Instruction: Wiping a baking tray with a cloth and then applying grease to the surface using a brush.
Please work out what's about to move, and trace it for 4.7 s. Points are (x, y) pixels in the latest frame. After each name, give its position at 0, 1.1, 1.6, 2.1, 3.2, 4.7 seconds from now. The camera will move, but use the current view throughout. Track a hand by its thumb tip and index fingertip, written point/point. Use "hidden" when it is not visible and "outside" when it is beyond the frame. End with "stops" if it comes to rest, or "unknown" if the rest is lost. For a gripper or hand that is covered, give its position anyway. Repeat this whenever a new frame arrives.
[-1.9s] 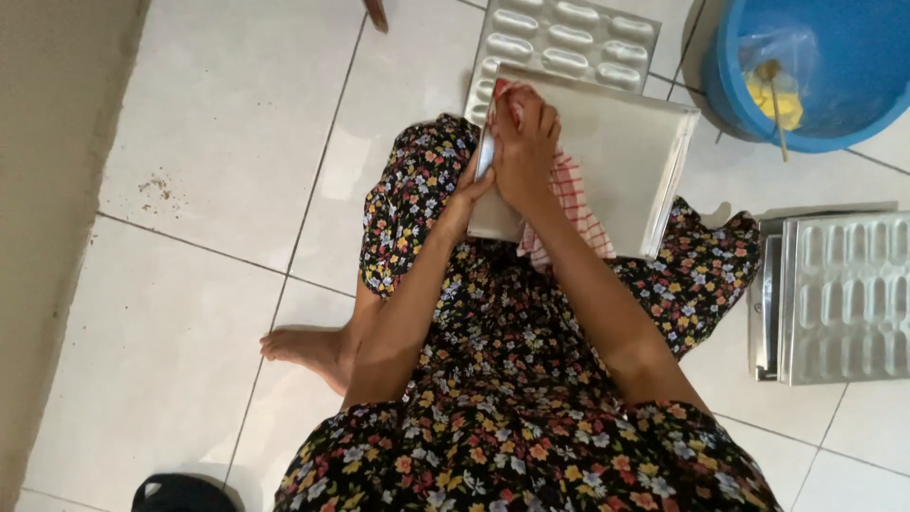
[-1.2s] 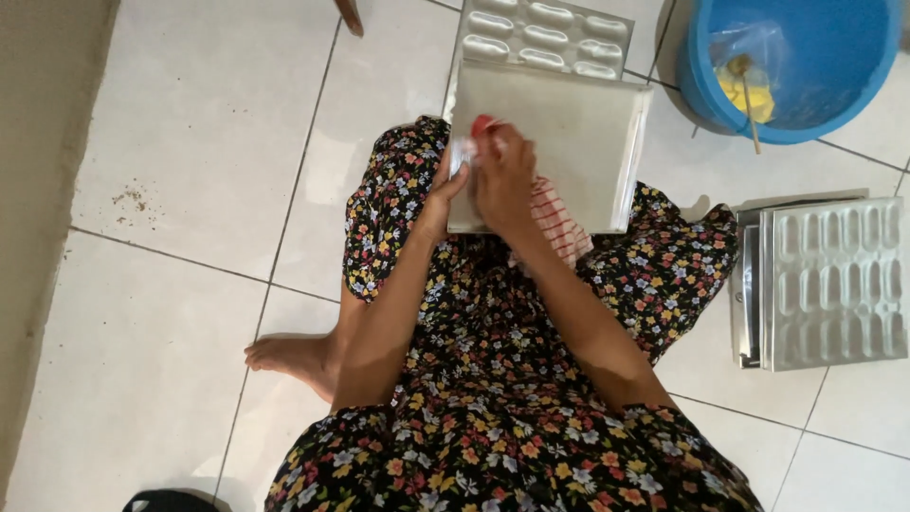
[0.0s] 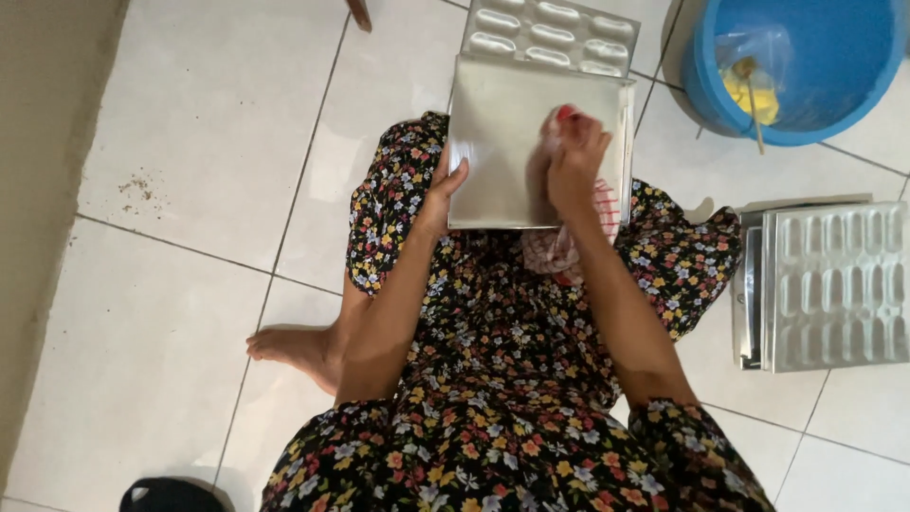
flat rectangular metal baking tray: (537, 145) (553, 154) (545, 126) (540, 117) (530, 66) (498, 75)
red and white checked cloth: (576, 206) (547, 219) (541, 214) (568, 216) (576, 214) (541, 238)
left hand: (471, 158)/(452, 133) (465, 162)/(461, 133) (451, 135)/(447, 108) (432, 120)/(430, 96) (461, 165)/(464, 111) (443, 81)/(447, 75)
right hand: (556, 130)/(555, 122) (464, 174)/(464, 144) (443, 238)/(448, 201) (493, 195)/(494, 193) (518, 191)/(527, 173) (517, 202)/(519, 192)

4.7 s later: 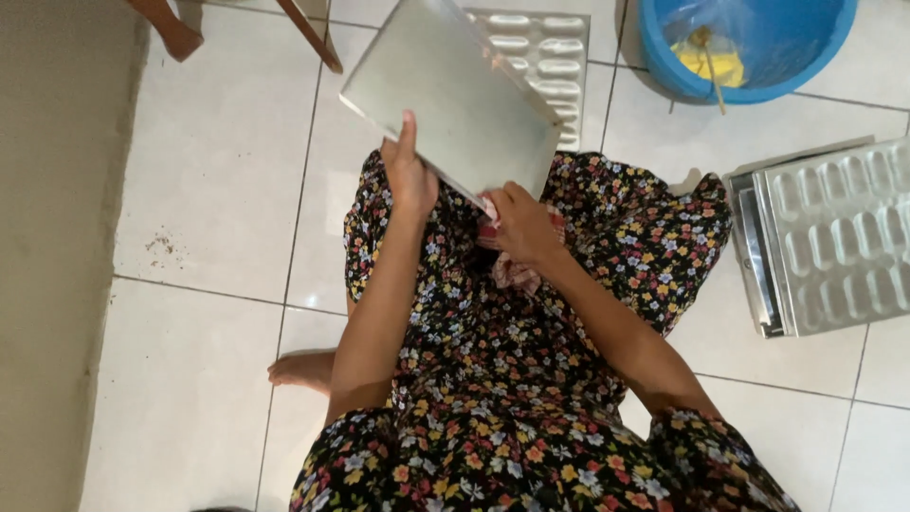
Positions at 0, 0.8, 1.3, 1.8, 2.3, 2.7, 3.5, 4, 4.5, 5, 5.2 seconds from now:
flat rectangular metal baking tray: (452, 102) (470, 93) (537, 158) (524, 153) (532, 153) (463, 91) (485, 140) (508, 147) (503, 120) (487, 107) (504, 128)
red and white checked cloth: (520, 245) (506, 245) (521, 191) (543, 165) (539, 177) (504, 219) (534, 238) (535, 205) (538, 182) (539, 220) (542, 232)
left hand: (404, 116)/(410, 111) (452, 157)/(422, 118) (499, 224)/(483, 164) (486, 229)/(458, 166) (501, 192)/(479, 146) (411, 130)/(394, 103) (431, 157)/(413, 140) (475, 184)/(444, 132) (465, 161)/(443, 120) (441, 139)/(412, 104) (464, 133)/(448, 102)
right hand: (492, 214)/(492, 204) (505, 220)/(506, 227) (499, 140)/(507, 93) (560, 70)/(560, 37) (545, 110)/(562, 71) (438, 255)/(440, 215) (454, 261)/(466, 249) (474, 182)/(469, 173) (495, 151)/(504, 109) (476, 233)/(490, 207) (456, 246)/(468, 225)

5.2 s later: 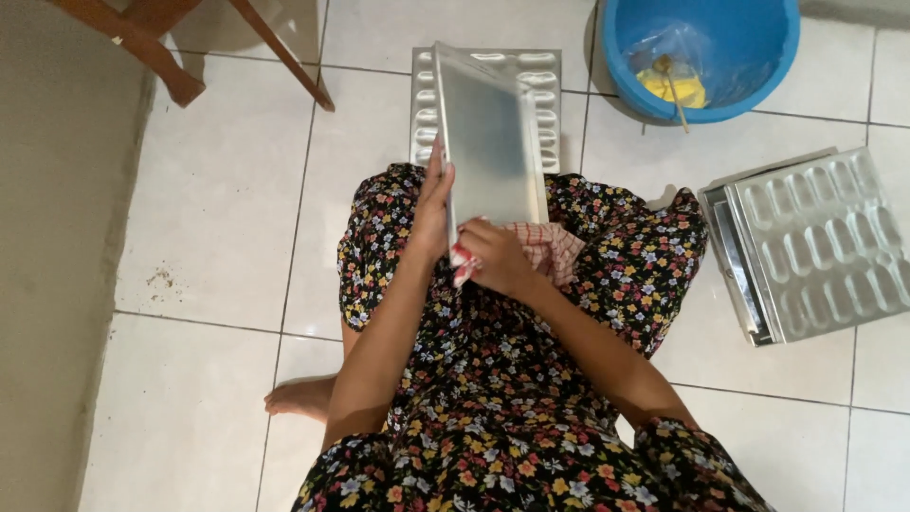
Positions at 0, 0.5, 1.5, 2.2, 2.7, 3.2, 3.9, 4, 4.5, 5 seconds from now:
flat rectangular metal baking tray: (492, 154) (546, 166) (519, 193) (562, 174) (519, 203) (527, 166) (520, 229) (535, 218) (511, 210) (495, 180)
red and white checked cloth: (533, 250) (639, 219) (545, 220) (591, 202) (542, 214) (562, 180) (561, 164) (569, 195) (538, 217) (548, 201)
left hand: (454, 158)/(439, 132) (564, 130)/(535, 86) (467, 150)/(479, 103) (545, 246)/(552, 135) (466, 127)/(510, 147) (477, 167)/(520, 132) (524, 173)/(508, 122) (511, 181)/(512, 130) (426, 102)/(483, 104) (446, 129)/(469, 124)
right hand: (451, 266)/(463, 246) (589, 232)/(616, 182) (505, 192)/(508, 171) (581, 170)/(546, 157) (498, 199)/(484, 197) (507, 189)/(490, 169) (494, 198)/(480, 183) (499, 186)/(499, 155) (490, 227)/(475, 140) (449, 245)/(465, 161)

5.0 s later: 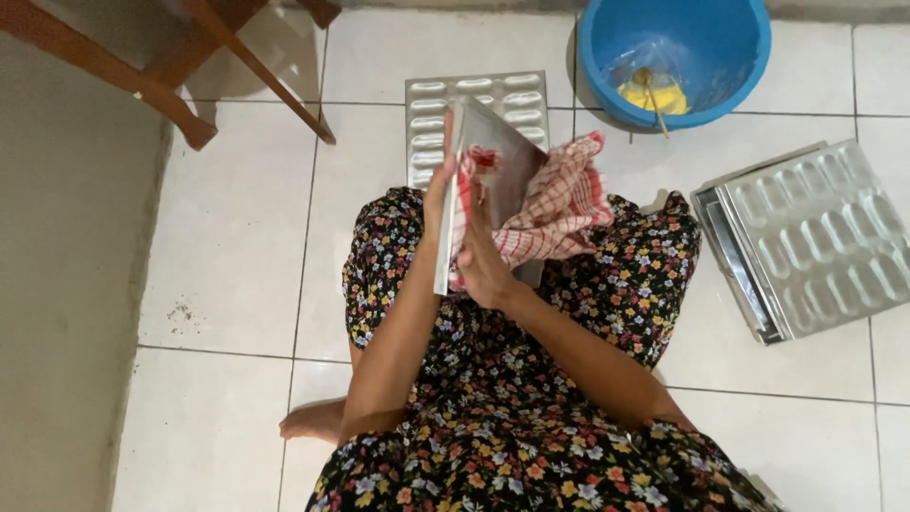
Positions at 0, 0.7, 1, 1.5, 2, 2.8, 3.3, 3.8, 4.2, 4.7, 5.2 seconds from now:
flat rectangular metal baking tray: (492, 196) (521, 213) (499, 208) (518, 220) (498, 223) (478, 186) (523, 201) (519, 211) stops
red and white checked cloth: (540, 210) (588, 189) (540, 221) (552, 218) (576, 208) (488, 318) stops
small wooden-handled brush: (654, 102) (654, 102) (654, 102) (654, 102) (654, 102) (654, 102) (665, 109) (650, 83) (411, 167) (460, 138) (457, 142)
left hand: (444, 153)/(465, 148) (487, 193)/(471, 168) (415, 162)/(478, 137) (469, 195)/(478, 188) (445, 199)/(430, 173) (409, 164)/(396, 162) (456, 165)/(438, 142) (465, 183)/(444, 146) (468, 195)/(436, 157) stops
right hand: (448, 254)/(459, 178) (554, 162)/(590, 150) (469, 225)/(460, 169) (476, 199)/(487, 156) (520, 168)/(545, 132) (723, 112)/(701, 98) (711, 132)/(677, 130) (716, 103)/(714, 96) (480, 211)/(473, 200) (547, 185)/(542, 175) (531, 190)/(524, 181)

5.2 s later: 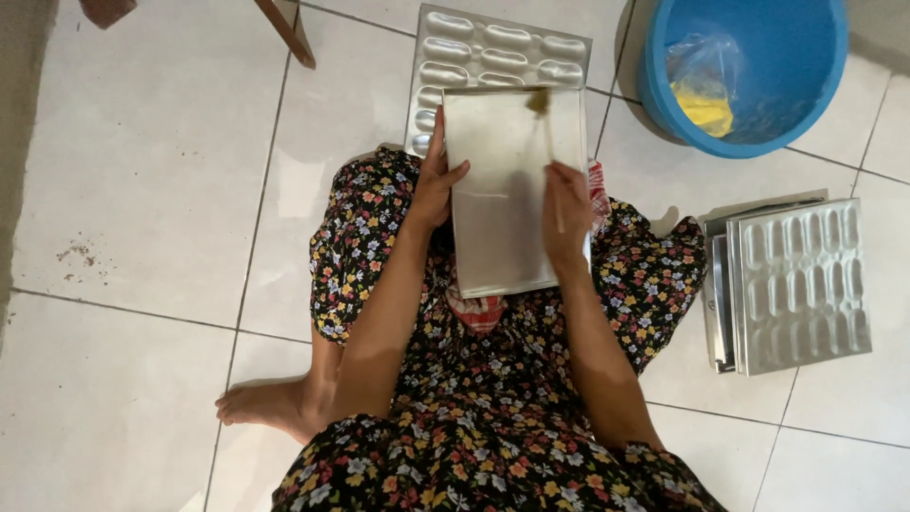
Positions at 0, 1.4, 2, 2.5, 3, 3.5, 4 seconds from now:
small wooden-handled brush: (549, 156) (489, 305) (489, 256) (478, 255) (486, 203) (494, 198) (504, 211)
right hand: (548, 177)/(544, 165) (498, 327)/(490, 322) (491, 293)/(475, 275) (484, 299)/(466, 281) (485, 245)/(468, 222) (487, 240)/(471, 212) (498, 251)/(487, 226)

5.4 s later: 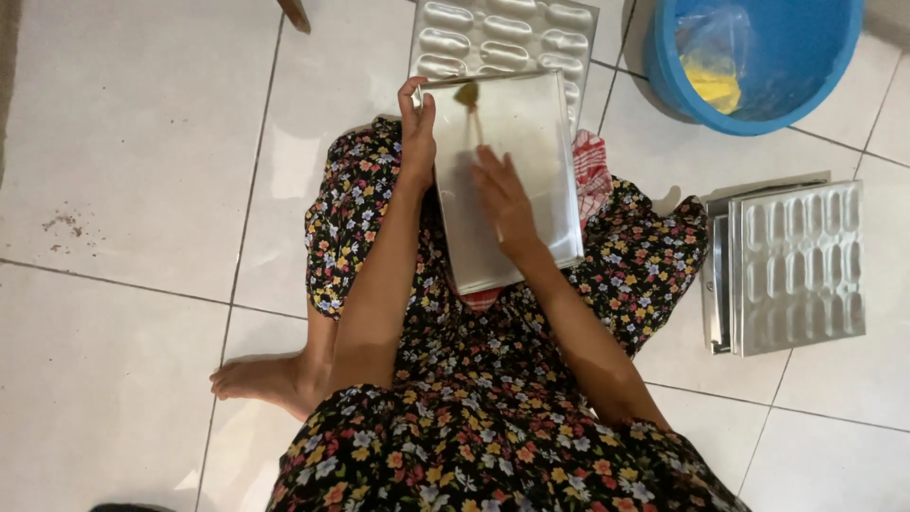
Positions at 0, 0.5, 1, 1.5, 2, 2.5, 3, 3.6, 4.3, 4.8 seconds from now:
flat rectangular metal baking tray: (502, 181) (500, 180) (492, 192) (491, 203) (508, 190) (552, 176) (536, 182) (537, 181) (533, 180) (535, 173)
small wooden-handled brush: (481, 152) (536, 142) (521, 158) (528, 160) (481, 166) (503, 164) (529, 168) (461, 189) (571, 194) (555, 171)
left hand: (429, 97)/(427, 80) (414, 95)/(429, 79) (443, 94)/(432, 101) (473, 95)/(459, 106) (474, 86)/(488, 59) (443, 104)/(450, 83) (441, 107)/(448, 95) (442, 99)/(456, 92) (445, 107)/(453, 83) (443, 102)/(454, 81)
right hand: (474, 186)/(463, 167) (512, 172)/(509, 142) (511, 182)/(505, 159) (517, 186)/(513, 162) (467, 199)/(463, 176) (489, 193)/(487, 163) (516, 191)/(517, 162) (450, 219)/(448, 188) (559, 210)/(557, 189) (545, 189)/(541, 167)

